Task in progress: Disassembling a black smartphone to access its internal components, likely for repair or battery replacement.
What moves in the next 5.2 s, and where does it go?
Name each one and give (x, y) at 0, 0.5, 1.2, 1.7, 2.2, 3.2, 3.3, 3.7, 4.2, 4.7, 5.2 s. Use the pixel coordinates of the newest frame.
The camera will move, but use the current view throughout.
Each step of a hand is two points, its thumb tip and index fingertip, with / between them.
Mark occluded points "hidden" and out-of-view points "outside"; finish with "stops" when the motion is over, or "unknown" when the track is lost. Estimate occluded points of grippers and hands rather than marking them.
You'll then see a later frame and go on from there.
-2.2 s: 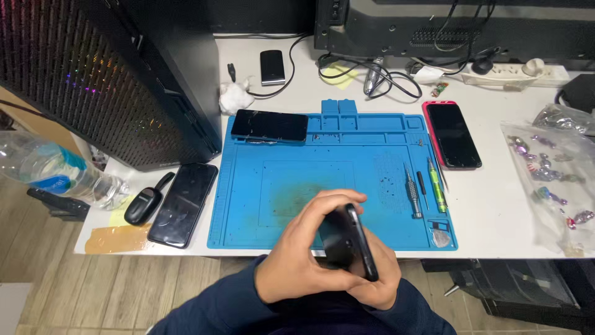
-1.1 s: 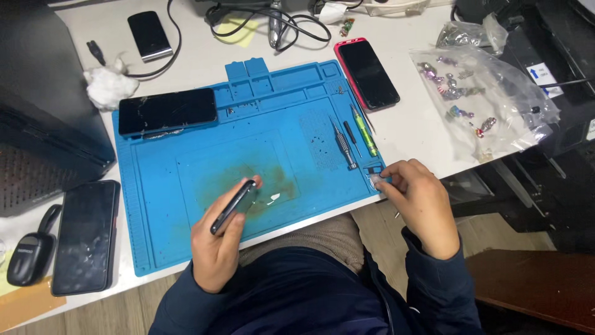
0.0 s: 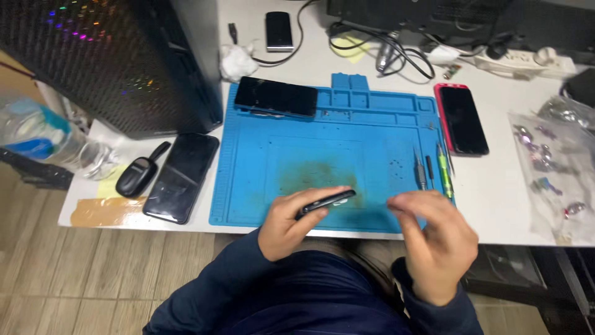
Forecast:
black smartphone: (326, 202) (330, 214) (333, 219) (336, 221) (342, 221) (325, 190) (314, 189) (302, 189) (291, 190) (295, 183) (299, 186)
black phone back cover: (326, 199) (330, 212) (333, 216) (336, 218) (340, 217) (323, 182) (314, 178) (306, 182) (295, 187) (297, 180) (302, 181)
thin metal pry pick: (414, 218) (348, 220) (349, 220) (355, 223) (356, 220) (350, 187) (338, 194) (330, 200) (330, 210) (330, 219) (345, 204)
left hand: (328, 210)/(342, 187) (326, 214)/(345, 198) (329, 217)/(344, 202) (333, 220)/(347, 203) (327, 217)/(348, 203) (318, 197)/(329, 182) (310, 192)/(322, 177) (298, 189)/(289, 163) (304, 196)/(282, 157) (301, 183)/(281, 155) (310, 191)/(280, 155)
right hand: (399, 202)/(396, 203) (353, 222)/(357, 222) (360, 222)/(354, 225) (364, 225)/(359, 227) (370, 222)/(363, 221) (356, 188)/(354, 188) (345, 194)/(345, 195) (331, 207)/(335, 203) (324, 223)/(326, 233) (335, 215)/(336, 224) (345, 204)/(347, 210)

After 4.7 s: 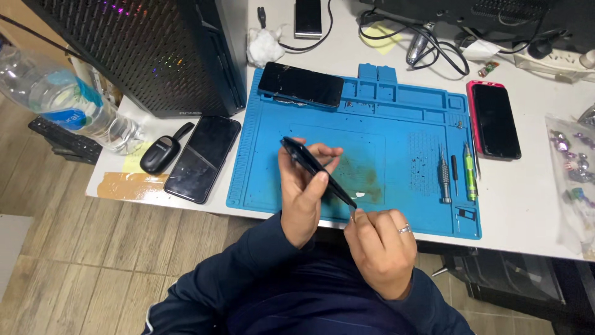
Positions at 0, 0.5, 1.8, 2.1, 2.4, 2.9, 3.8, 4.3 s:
black smartphone: (319, 173) (324, 176) (321, 173) (323, 176) (326, 178) (320, 181) (324, 193) (343, 213)
black phone back cover: (322, 170) (326, 172) (322, 171) (326, 174) (329, 175) (371, 174) (397, 153) (310, 132)
thin metal pry pick: (353, 212) (368, 198) (474, 225) (467, 225) stops
left hand: (325, 173)/(306, 144) (335, 182)/(306, 144) (320, 169)/(321, 137) (320, 171)/(321, 140) (324, 171)/(324, 140) (318, 173)/(322, 137) (326, 195)/(335, 147) (352, 261)/(366, 186)
right hand: (356, 209)/(357, 218) (367, 198)/(369, 205) (480, 227)/(485, 219) (463, 218)/(475, 217) (376, 219)/(382, 202) (416, 180)/(403, 175) (424, 185)/(430, 160) (350, 132)/(372, 99)

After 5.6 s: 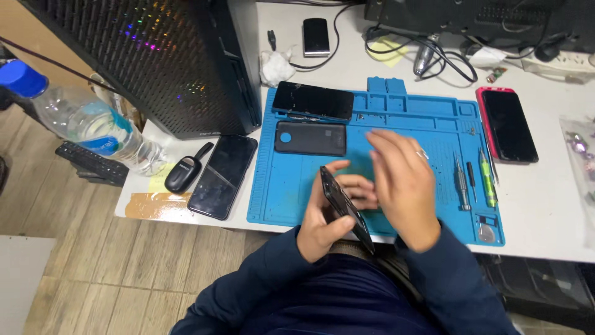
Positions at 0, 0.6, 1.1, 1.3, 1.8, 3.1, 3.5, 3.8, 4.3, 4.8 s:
black smartphone: (347, 209) (347, 203) (368, 198) (366, 197) (369, 200) stops
black phone battery: hidden (355, 205) (374, 199) (373, 198) (373, 199) (380, 201) stops
left hand: (353, 223)/(346, 162) (364, 220)/(352, 174) (333, 190)/(341, 177) (328, 189)/(337, 179) (365, 249)/(359, 258) (356, 233)/(343, 229) (359, 228)/(340, 231) (356, 226)/(339, 231) (337, 212)/(337, 222) (321, 208)/(331, 204)
right hand: (373, 150)/(365, 137) (377, 216)/(364, 198) (398, 204)/(379, 192) (394, 207)/(378, 191) (387, 222)/(378, 198) (396, 226)/(408, 236) stops

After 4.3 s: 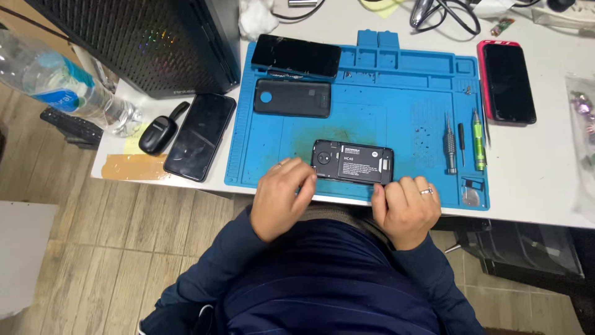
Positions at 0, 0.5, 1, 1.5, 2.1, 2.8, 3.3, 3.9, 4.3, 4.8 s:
black smartphone: (351, 162) (351, 162) (351, 162) (351, 162) (351, 162) (350, 165) (364, 163) (380, 151) (360, 166) (357, 168)
black phone battery: (360, 163) (360, 163) (360, 163) (360, 163) (360, 163) (359, 166) (365, 173) (372, 155) (353, 166) (348, 167)
left hand: (312, 174)/(313, 183) (294, 169)/(304, 164) (284, 156)/(286, 143) (289, 157)/(278, 130) (312, 178)/(312, 167) (325, 185)/(326, 129) (325, 144)/(324, 107) (343, 178)/(343, 126) (324, 189)/(332, 145) (321, 187)/(328, 140)
right hand: (375, 187)/(390, 202) (374, 186)/(389, 202) (373, 188)/(388, 204) (373, 189)/(388, 203) (376, 189)/(390, 204) (391, 180)/(393, 172) (373, 161)/(387, 116) (407, 169)/(434, 143) (392, 182)/(403, 165) (383, 190)/(399, 168)

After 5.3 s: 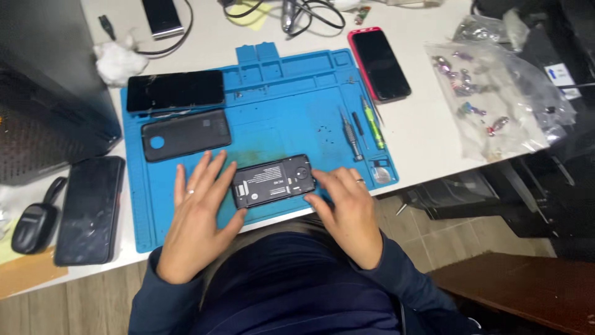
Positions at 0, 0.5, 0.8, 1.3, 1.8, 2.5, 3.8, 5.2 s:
left hand: (243, 210)/(237, 163) (233, 202)/(229, 170) (227, 200)/(226, 177) (199, 200)/(210, 220) (179, 214)/(171, 249) (187, 203)/(196, 190) (247, 209)/(241, 165) (249, 210)/(245, 166)
right hand: (307, 194)/(313, 172) (314, 194)/(312, 179) (370, 174)/(377, 170) (418, 136)/(400, 165) (431, 136)/(408, 157) (429, 136)/(407, 156) (379, 174)/(381, 156) (381, 165)/(390, 163)

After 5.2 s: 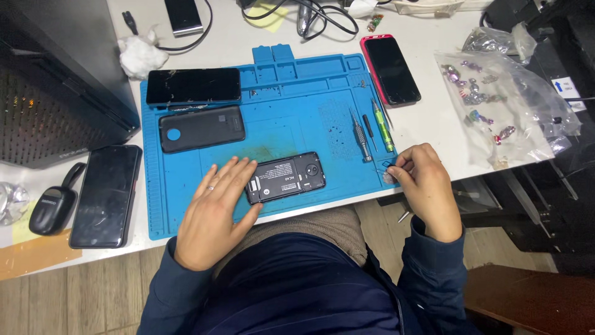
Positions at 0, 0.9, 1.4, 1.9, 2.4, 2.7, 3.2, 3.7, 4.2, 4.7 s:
thin metal pry pick: (390, 177) (390, 177) (389, 174) (394, 163) (270, 178) (254, 195) hidden hidden hidden hidden
left hand: (261, 204)/(259, 162) (261, 206)/(258, 162) (260, 205)/(257, 163) (258, 207)/(250, 165) (257, 208)/(248, 163) (256, 208)/(247, 164) (256, 207)/(247, 163) (256, 205)/(220, 148) (258, 209)/(236, 152) (281, 195)/(263, 157)
right hand: (389, 169)/(398, 167) (389, 181)/(397, 174) (388, 182)/(396, 172) (398, 162)/(403, 159) (273, 178)/(268, 180) (259, 190)/(253, 197) (258, 192)/(252, 200) (249, 188)/(252, 199) (261, 181)/(258, 201) (297, 171)/(284, 180)

